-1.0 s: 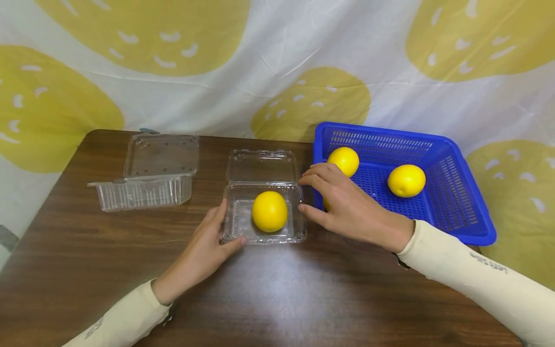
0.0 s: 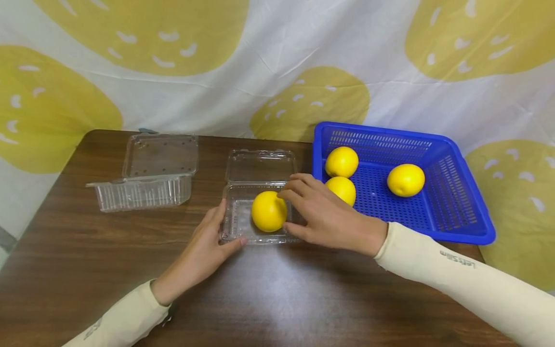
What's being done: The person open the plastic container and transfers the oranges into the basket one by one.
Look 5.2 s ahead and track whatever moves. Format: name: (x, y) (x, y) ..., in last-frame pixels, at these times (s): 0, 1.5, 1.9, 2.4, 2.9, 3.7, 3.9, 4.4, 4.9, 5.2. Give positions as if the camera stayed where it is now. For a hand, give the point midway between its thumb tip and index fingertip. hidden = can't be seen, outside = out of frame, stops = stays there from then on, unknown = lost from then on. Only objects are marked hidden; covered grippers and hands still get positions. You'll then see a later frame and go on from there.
yellow-orange citrus fruit: (269, 211) (269, 211) (268, 212) (267, 212) (266, 213) (270, 213) (274, 214) (288, 207) (308, 190) (322, 184)
right hand: (284, 208) (271, 209) (270, 210) (267, 213) (266, 211) (270, 212) (274, 213) (288, 205) (307, 190) (318, 183)

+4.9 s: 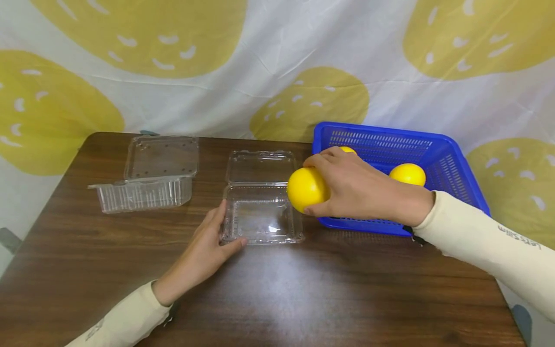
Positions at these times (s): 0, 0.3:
yellow-orange citrus fruit: (308, 190) (322, 184)
right hand: (307, 190) (318, 183)

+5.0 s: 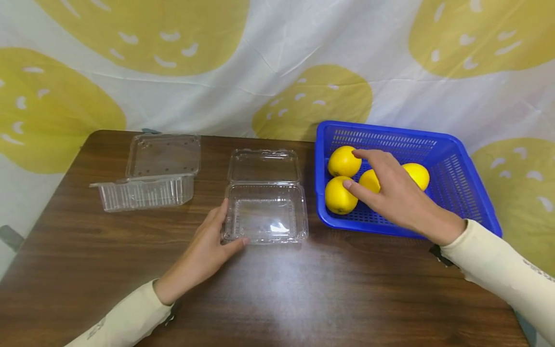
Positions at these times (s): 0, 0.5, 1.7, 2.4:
right hand: (348, 168) (339, 179) (308, 216) (298, 231)

